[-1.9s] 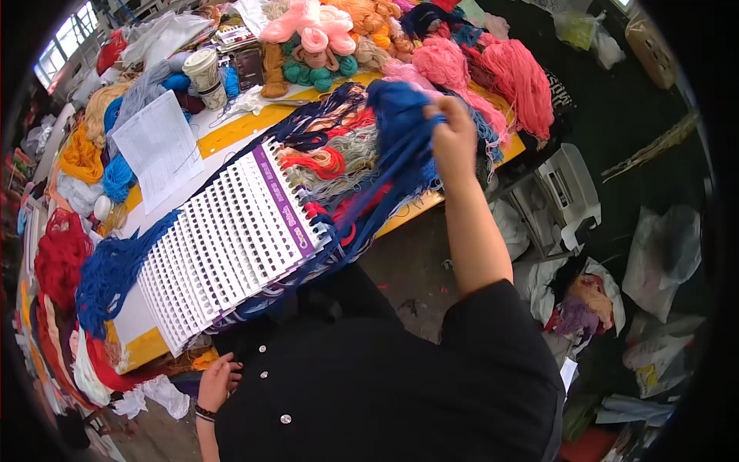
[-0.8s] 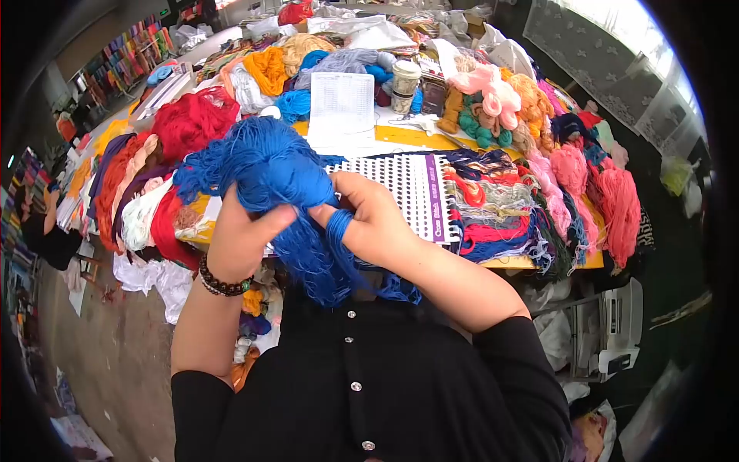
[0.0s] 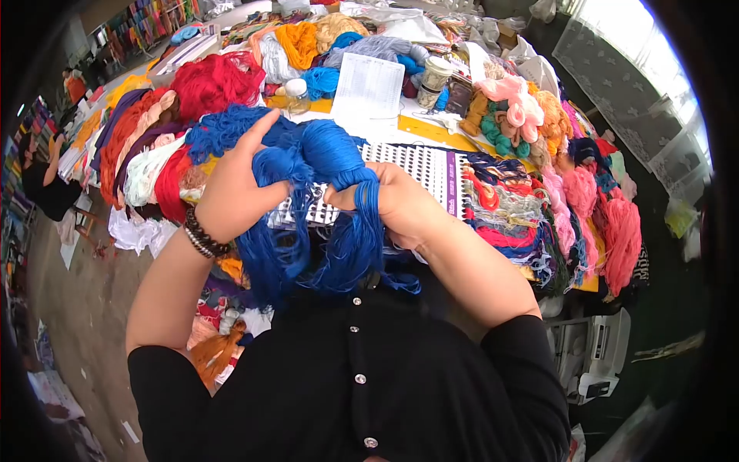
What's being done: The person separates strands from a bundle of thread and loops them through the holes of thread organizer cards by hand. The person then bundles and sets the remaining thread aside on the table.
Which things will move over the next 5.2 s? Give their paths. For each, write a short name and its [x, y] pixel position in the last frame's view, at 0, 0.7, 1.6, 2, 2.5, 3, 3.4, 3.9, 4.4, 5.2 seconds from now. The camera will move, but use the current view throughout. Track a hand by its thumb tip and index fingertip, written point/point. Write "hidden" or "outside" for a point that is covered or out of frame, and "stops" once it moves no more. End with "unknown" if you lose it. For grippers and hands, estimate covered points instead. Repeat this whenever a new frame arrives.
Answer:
blue thread bundle: [309, 173] [308, 209] [200, 198] [140, 199] [264, 234] [254, 228] [274, 226] [207, 265] [274, 283] [334, 259]
small bunch of blue strands: hidden hidden [382, 267] [386, 269] [352, 237] [309, 194] [315, 200] [529, 203] [527, 242] [438, 258]
left hand: [282, 184]/[280, 113] [170, 273]/[167, 245] [129, 153]/[179, 88] [52, 122]/[65, 105] [279, 243]/[292, 206] [267, 216]/[278, 197] [295, 226]/[305, 201] [130, 232]/[140, 210] [256, 248]/[277, 230] [372, 268]/[373, 267]
right hand: [333, 200]/[329, 194] [391, 203]/[389, 204] [371, 242]/[372, 229] [398, 267]/[405, 262] [280, 280]/[271, 268] [303, 205]/[299, 214] [308, 212]/[312, 228] [613, 140]/[605, 145] [537, 190]/[530, 188] [462, 248]/[449, 251]

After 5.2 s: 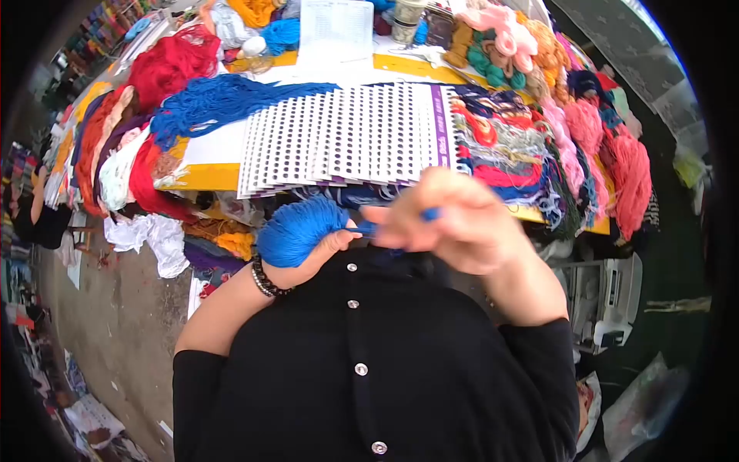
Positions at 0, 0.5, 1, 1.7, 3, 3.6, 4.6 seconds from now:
blue thread bundle: [300, 229] [109, 159] [205, 70] [250, 67] [267, 89] [280, 84] [247, 79]
small bunch of blue strands: [416, 222] [601, 175] [528, 106] [517, 119] [363, 97] [374, 96] [311, 70]
right hand: [448, 206]/[432, 210] [661, 88]/[660, 89] [433, 75]/[432, 84] [388, 70]/[387, 79] [357, 83]/[359, 94] [366, 83]/[360, 84] [360, 90]/[356, 94]

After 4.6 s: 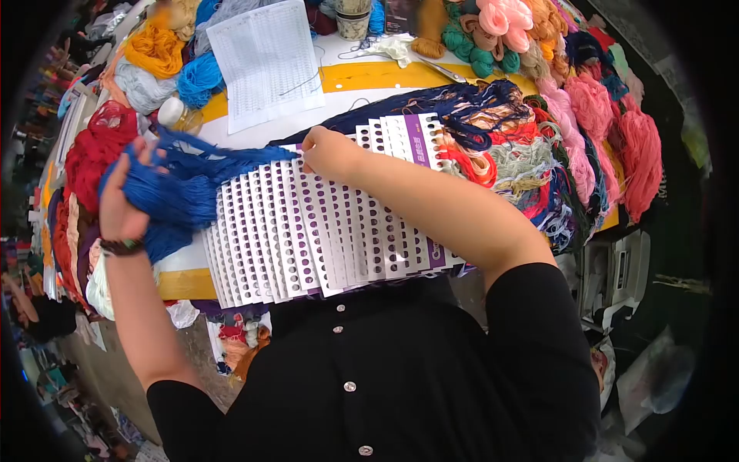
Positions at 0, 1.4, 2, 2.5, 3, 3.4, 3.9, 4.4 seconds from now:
blue thread bundle: [167, 199] [225, 296] [240, 305] [240, 301] stops
small bunch of blue strands: hidden hidden hidden [299, 267] [308, 264] stops
left hand: [127, 157]/[145, 140] [283, 290]/[282, 245] [295, 296]/[300, 262] [296, 293]/[299, 263] [297, 292]/[293, 247] [288, 288]/[292, 254] [284, 288]/[293, 259] [297, 293]/[293, 245]
right hand: [310, 154]/[307, 156] [290, 281]/[283, 283] [306, 294]/[299, 296] [306, 285]/[302, 287] [302, 285]/[306, 296] [304, 282]/[291, 275] [308, 275]/[300, 278] [305, 287]/[303, 291]

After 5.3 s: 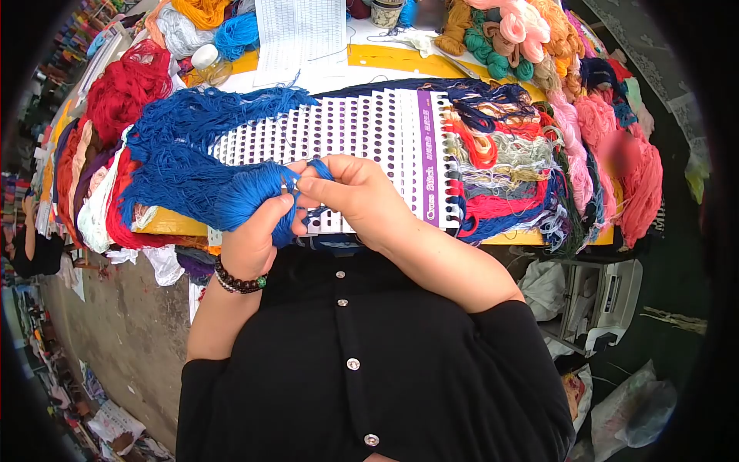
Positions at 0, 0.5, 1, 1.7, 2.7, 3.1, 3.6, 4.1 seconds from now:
blue thread bundle: [237, 194] [236, 196] [232, 195] [231, 196] [236, 199] [229, 192] [194, 193] [187, 203]
small bunch of blue strands: [320, 169] [313, 164] [316, 168] [314, 169] [314, 173] [308, 146] [426, 148] [471, 158]
left hand: [288, 196]/[301, 169] [282, 197]/[291, 163] [281, 196]/[294, 166] [279, 186]/[287, 173] [287, 202]/[297, 170] [226, 190]/[239, 165] [119, 187]/[118, 180] [101, 209]/[106, 211]
right hand: [306, 184]/[297, 189] [308, 172]/[309, 183] [304, 182]/[293, 184] [302, 182]/[296, 192] [299, 189]/[299, 200] [346, 138]/[336, 151] [558, 133]/[561, 141] [610, 129]/[607, 133]

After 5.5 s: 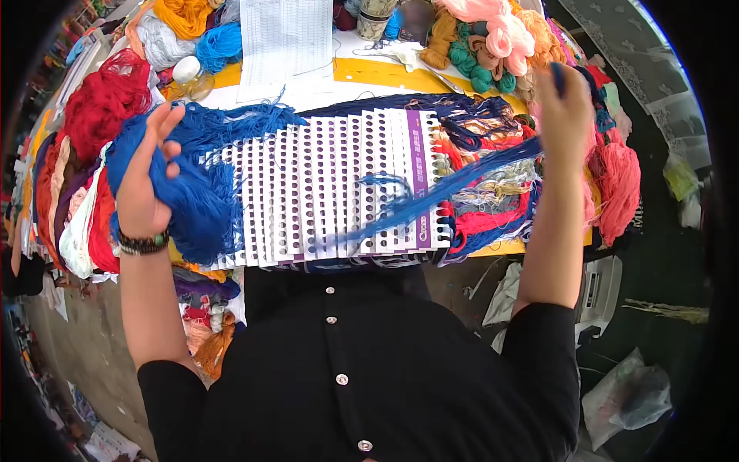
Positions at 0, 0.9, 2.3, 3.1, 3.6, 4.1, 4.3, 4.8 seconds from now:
blue thread bundle: [187, 199] [236, 128] [231, 155] [246, 168] [256, 202] [256, 213] stops
small bunch of blue strands: [456, 185] [435, 152] [307, 127] hidden hidden hidden hidden hidden
left hand: [160, 127]/[182, 108] [319, 121]/[319, 114] [243, 89]/[254, 87] [276, 173]/[293, 147] [310, 218]/[319, 179] [308, 219]/[316, 189] [303, 212]/[312, 191] [303, 221]/[313, 185]
right hand: [528, 69]/[527, 70] [323, 124]/[327, 135] [325, 132]/[323, 139] [299, 164]/[297, 173] [329, 199]/[322, 204] [326, 212]/[316, 212] [325, 211]/[317, 216] [330, 201]/[322, 207]

